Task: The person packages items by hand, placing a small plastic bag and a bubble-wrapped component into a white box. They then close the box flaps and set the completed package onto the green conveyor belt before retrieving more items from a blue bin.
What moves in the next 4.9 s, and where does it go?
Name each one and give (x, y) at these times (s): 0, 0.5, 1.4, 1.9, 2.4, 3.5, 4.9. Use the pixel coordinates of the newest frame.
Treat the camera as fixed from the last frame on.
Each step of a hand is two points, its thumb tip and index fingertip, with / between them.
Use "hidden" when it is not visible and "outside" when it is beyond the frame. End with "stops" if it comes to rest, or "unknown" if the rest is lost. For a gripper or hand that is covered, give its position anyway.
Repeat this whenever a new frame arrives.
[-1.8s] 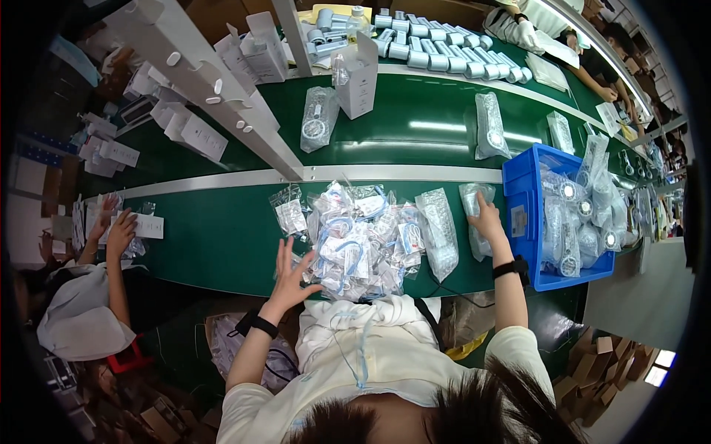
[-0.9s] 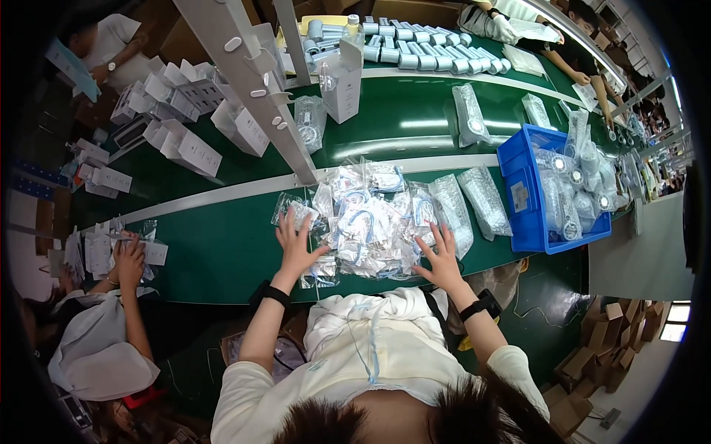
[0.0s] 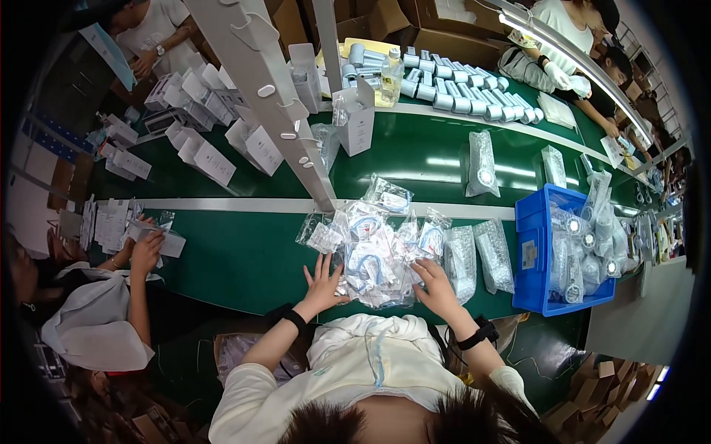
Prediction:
pile of small plastic bags: (375, 246) (398, 252) stops
bubble-wrapped component: (460, 262) (460, 262) (460, 262) (461, 263) (491, 233) (385, 242) hidden
white box: (354, 119) (354, 119) (335, 127) (335, 127) (335, 127) hidden hidden
white box: hidden (296, 250) (294, 259) (406, 242) (411, 230) (388, 234) (387, 228)
small plastic bag: hidden hidden hidden hidden hidden (440, 232) (456, 205)
left hand: (345, 296)/(337, 264) (335, 116)/(326, 108) (296, 269)/(278, 246) (386, 273)/(379, 228) (403, 262)/(382, 229) (377, 259)/(361, 239) (348, 248)/(339, 228)
right hand: (418, 288)/(416, 266) (364, 128)/(380, 98) (333, 267)/(343, 236) (460, 261)/(480, 233) (494, 235)/(528, 223) (445, 237)/(450, 221) (383, 258)/(399, 224)

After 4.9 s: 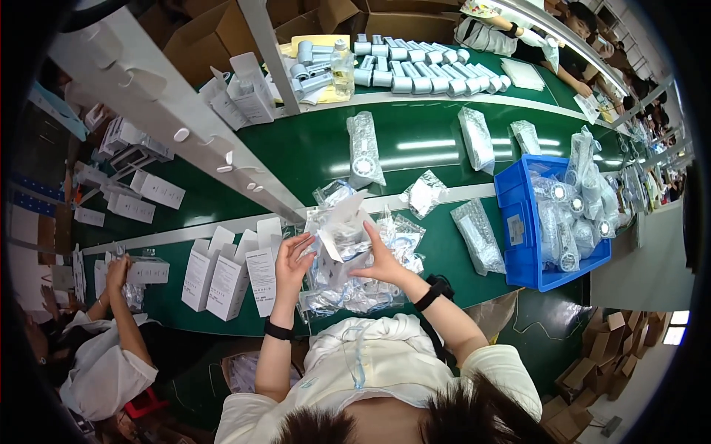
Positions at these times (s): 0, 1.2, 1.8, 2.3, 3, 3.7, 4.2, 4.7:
bubble-wrapped component: (479, 236) (467, 233) (345, 245) (337, 240) hidden hidden hidden hidden
bubble-wrapped component: (477, 140) (477, 140) (477, 140) (477, 140) (477, 140) (477, 140) (477, 140) (398, 144)
white box: (342, 239) (266, 166) stops
white box: (264, 273) (359, 240) (338, 236) (335, 238) (325, 235) (331, 234) (372, 134) (312, 152)
white box: (229, 283) (229, 283) (229, 283) (229, 283) (229, 283) (229, 283) (235, 272) (274, 288)
small plastic bag: (423, 193) (423, 193) (417, 195) (418, 192) (331, 235) hidden hidden hidden
left hand: (316, 259)/(304, 240) (358, 271)/(343, 242) (349, 261)/(320, 243) (329, 247)/(323, 245) (323, 237)/(318, 236) (322, 238)/(319, 234) (245, 280)/(228, 248) (277, 281)/(252, 254)
right hand: (353, 264)/(364, 226) (473, 221)/(496, 198) (412, 191)/(419, 174) (424, 197)/(426, 183) (335, 257)/(329, 248) (346, 278)/(334, 241) (371, 148)/(400, 120) (401, 136)/(419, 113)

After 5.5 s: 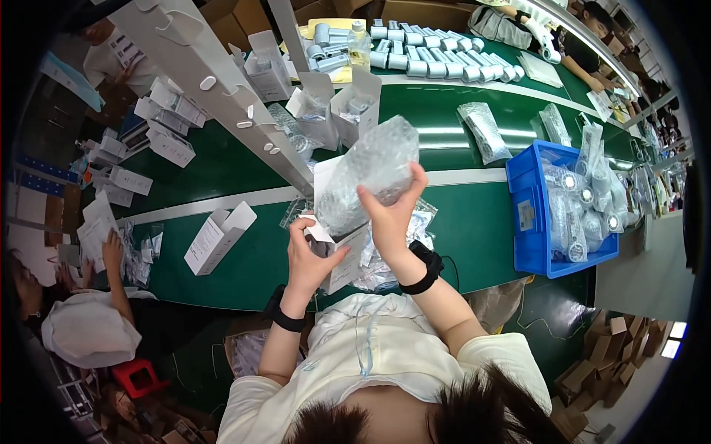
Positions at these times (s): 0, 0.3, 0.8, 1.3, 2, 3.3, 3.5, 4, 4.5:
bubble-wrapped component: (367, 175) (361, 229) (343, 227) hidden hidden hidden hidden hidden hidden
bubble-wrapped component: (483, 132) (483, 132) (483, 132) (483, 132) (483, 132) (483, 132) (483, 132) (419, 131) (380, 155)
white box: (339, 239) (353, 217) (338, 218) (334, 219) (360, 188) (307, 114) stops
white box: (217, 240) (217, 240) (217, 240) (217, 240) (217, 240) (279, 276) (288, 261) (349, 217) (341, 197)
small plastic bag: hidden hidden (413, 215) (337, 223) hidden hidden hidden hidden hidden
small plastic bag: hidden hidden hidden hidden hidden (313, 213) (440, 198) (449, 203) (458, 208)
left hand: (348, 250)/(318, 220) (356, 248)/(328, 228) (338, 235)/(330, 224) (328, 218)/(323, 216) (294, 217)/(272, 201) (290, 279)/(268, 258) (300, 277)/(272, 244) (357, 252)/(333, 214) (366, 227)/(327, 209)
right hand: (368, 188)/(404, 159) (397, 203)/(405, 176) (423, 218)/(428, 209) (346, 256)/(341, 238) (364, 219)/(392, 164) (335, 228)/(324, 223) (439, 214)/(435, 205) (410, 139)/(411, 112) (370, 178)/(410, 155)

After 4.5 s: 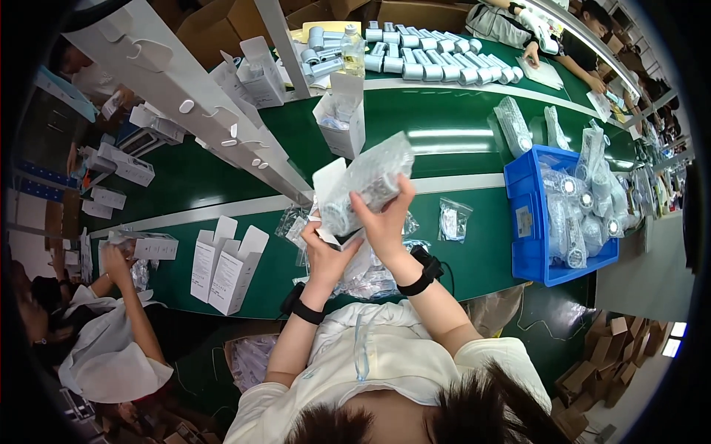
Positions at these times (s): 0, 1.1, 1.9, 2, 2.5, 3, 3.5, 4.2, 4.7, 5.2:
bubble-wrapped component: (364, 185) (308, 262) hidden hidden hidden hidden hidden hidden hidden hidden
white box: (333, 213) (318, 239) (387, 128) (388, 109) (384, 111) (388, 117) stops
white box: (234, 274) (234, 274) (233, 274) (235, 275) (277, 265) (356, 226) (396, 236) (334, 244) (371, 232) (406, 220)
small plastic bag: hidden (341, 246) (389, 121) (387, 106) (380, 111) hidden hidden hidden hidden hidden
left hand: (360, 239)/(321, 221) (315, 238)/(309, 236) (245, 282)/(225, 256) (247, 284)/(229, 260) (286, 297)/(254, 263) (359, 266)/(310, 228) (404, 263)/(375, 213) (346, 269)/(303, 241) unknown
right hand: (363, 191)/(403, 167) (355, 239)/(355, 238) (381, 150)/(411, 108) (385, 127)/(402, 92) (382, 127)/(379, 116) (386, 262)/(392, 205) (431, 219)/(444, 195) (404, 223)/(402, 203) (565, 201)/(573, 191) (542, 221)/(549, 203)

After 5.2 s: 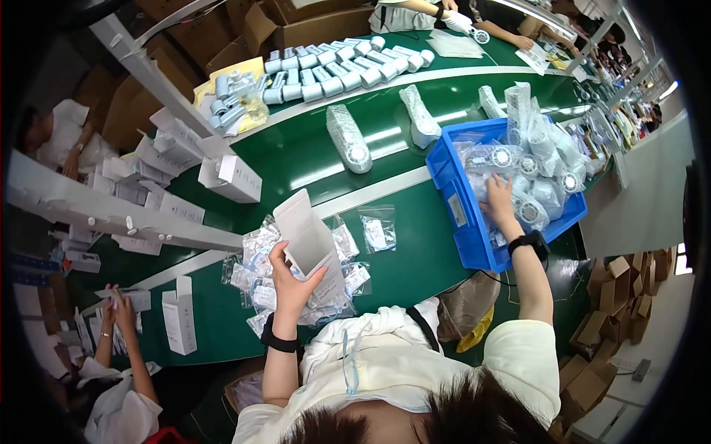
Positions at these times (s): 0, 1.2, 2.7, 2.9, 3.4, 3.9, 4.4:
white box: (310, 250) (291, 261) (285, 258) (283, 263) (280, 282) (275, 282) (270, 279)
bubble-wrapped component: (489, 198) (290, 260) (286, 266) (289, 266) (297, 268) (293, 270) (292, 273)
bubble-wrapped component: hidden (498, 190) (402, 243) (402, 243) (402, 243) (389, 259) (378, 273)
bubble-wrapped component: hidden hidden (540, 133) (492, 138) (403, 215) (379, 228) (367, 239)
bubble-wrapped component: hidden hidden (534, 149) (495, 187) (424, 216) (430, 217) (430, 217)
left hand: (320, 269)/(282, 241) (298, 285)/(258, 273) (299, 292)/(254, 282) (303, 293)/(262, 281) (303, 292)/(274, 272) (285, 284)/(280, 278) (277, 273)/(274, 271)
right hand: (485, 202)/(486, 181) (497, 181)/(504, 156) (537, 121)/(540, 127) (497, 153)/(488, 137) (409, 215)/(411, 185) (379, 250)/(373, 219) (355, 205)/(353, 196)

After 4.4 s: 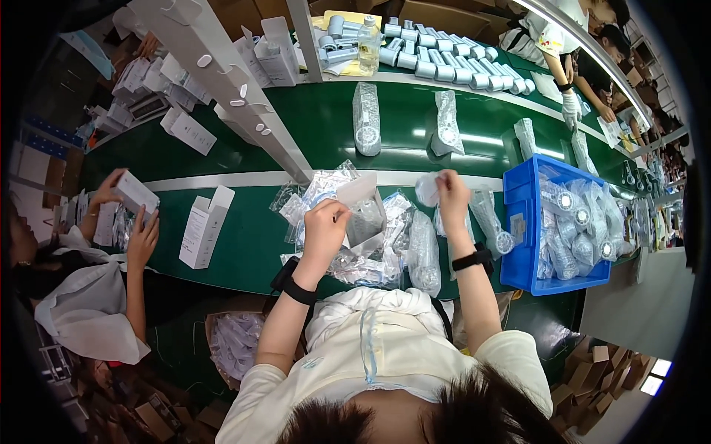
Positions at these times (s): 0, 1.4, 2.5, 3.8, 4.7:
white box: (362, 213) (371, 86) stops
white box: (203, 230) (203, 230) (392, 204) (371, 207) (394, 179)
bubble-wrapped component: (447, 220) (447, 220) (473, 233) (376, 213) (409, 173)
left hand: (349, 214)/(347, 211) (258, 225)/(233, 205) (391, 237)/(375, 200) (365, 220)/(360, 212) (277, 231)/(253, 210)
right hand: (439, 184)/(442, 175) (395, 146)/(416, 111) (469, 225)/(491, 203) (430, 189)/(430, 179) (394, 191)/(426, 139)

